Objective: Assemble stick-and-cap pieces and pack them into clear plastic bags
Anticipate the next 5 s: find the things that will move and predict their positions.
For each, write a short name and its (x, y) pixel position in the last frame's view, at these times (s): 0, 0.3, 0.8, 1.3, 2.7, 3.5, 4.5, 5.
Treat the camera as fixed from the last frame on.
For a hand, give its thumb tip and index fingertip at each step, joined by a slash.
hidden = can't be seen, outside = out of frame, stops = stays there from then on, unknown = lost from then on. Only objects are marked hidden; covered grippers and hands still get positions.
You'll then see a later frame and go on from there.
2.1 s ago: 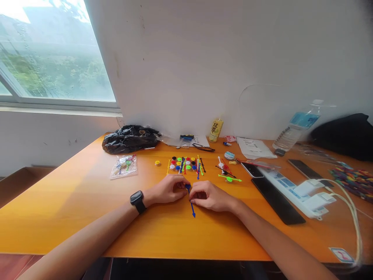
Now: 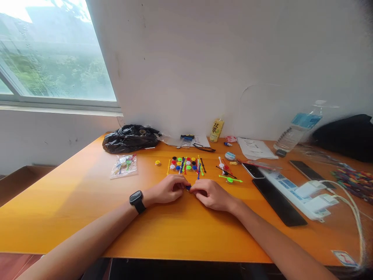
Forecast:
left hand: (178, 192)/(192, 190) (180, 192)/(191, 190) (190, 194)/(193, 192) (190, 196)/(192, 192) (188, 191)/(190, 194) (189, 193)/(187, 192) (190, 191)/(191, 193) (192, 193)/(190, 193)
right hand: (197, 193)/(191, 197) (198, 191)/(194, 193) (199, 186)/(194, 188) (200, 188)/(195, 188) (195, 191)/(194, 193) (192, 191)/(192, 191) (192, 189)/(194, 192) (192, 189)/(192, 186)

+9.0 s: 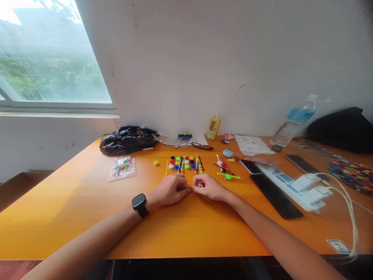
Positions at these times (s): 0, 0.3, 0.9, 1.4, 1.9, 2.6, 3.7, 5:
blue plastic arrow stick: hidden (190, 187) (189, 189) (189, 189) (189, 189) (189, 189) (189, 189) (215, 164)
blue round cap: hidden (190, 189) (189, 189) (189, 189) (189, 189) (189, 189) (189, 189) (216, 164)
yellow plastic arrow stick: (167, 166) (167, 166) (167, 166) (167, 166) (167, 166) (167, 167) (166, 162) (185, 181)
yellow round cap: (156, 163) (156, 163) (156, 163) hidden hidden hidden hidden (180, 184)
left hand: (190, 189)/(185, 193) (190, 185)/(188, 184) (182, 172)/(184, 174) (169, 166)/(171, 161) (166, 166)/(168, 167) (165, 166)/(167, 168) (167, 163)/(168, 165) (184, 186)/(185, 188)
right hand: (192, 189)/(197, 189) (192, 183)/(195, 186) (196, 171)/(210, 181) (195, 173)/(204, 188) (194, 174)/(203, 189) (194, 173)/(203, 189) (195, 173)/(203, 188) (216, 166)/(215, 165)

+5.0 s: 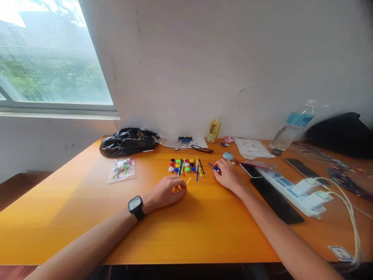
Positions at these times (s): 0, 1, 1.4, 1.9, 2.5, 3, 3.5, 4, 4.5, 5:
yellow plastic arrow stick: (185, 184) (186, 199) (186, 199) (185, 197) (184, 189) stops
left hand: (184, 189)/(184, 192) (184, 185)/(187, 185) (189, 199)/(189, 190) (184, 200)/(188, 193) (187, 194)/(189, 187) (187, 191)/(186, 190) stops
right hand: (215, 169)/(214, 168) (194, 194)/(194, 195) (192, 195)/(192, 195) (192, 202)/(194, 200) (193, 187)/(193, 190) (194, 186)/(194, 189) (194, 188)/(194, 191) (194, 185)/(191, 189) (193, 185)/(190, 185) (194, 188)/(190, 187)

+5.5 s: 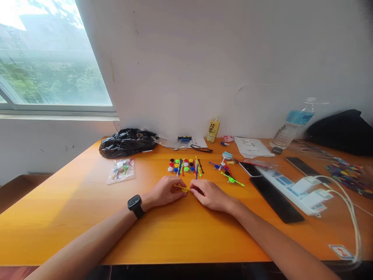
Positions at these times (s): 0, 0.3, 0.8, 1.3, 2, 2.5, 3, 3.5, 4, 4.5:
right hand: (193, 191)/(193, 194) (193, 191)/(193, 194) (192, 190)/(197, 195) (190, 188)/(200, 190) (192, 185)/(199, 189) (192, 186)/(202, 191) (191, 185)/(201, 190) stops

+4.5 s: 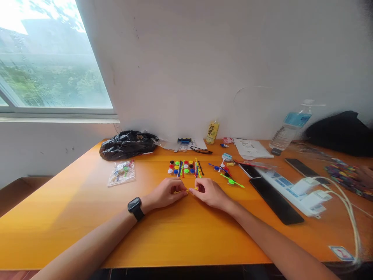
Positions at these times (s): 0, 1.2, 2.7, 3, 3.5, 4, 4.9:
yellow plastic arrow stick: (188, 191) (189, 190) (193, 192) (193, 192) (184, 214) (183, 213) (182, 201)
yellow round cap: (188, 192) (189, 191) (193, 192) (193, 192) (184, 214) (184, 214) (183, 202)
left hand: (189, 192)/(183, 195) (186, 185)/(187, 186) (184, 192)/(184, 194) (186, 193)/(184, 194) (189, 195)/(185, 199) (187, 189)/(183, 194) (187, 181)/(181, 194)
right hand: (191, 190)/(199, 191) (193, 190)/(204, 193) (196, 191)/(207, 192) (194, 191)/(206, 193) (195, 181)/(199, 184) (191, 210)/(194, 205) (190, 197)/(194, 201)

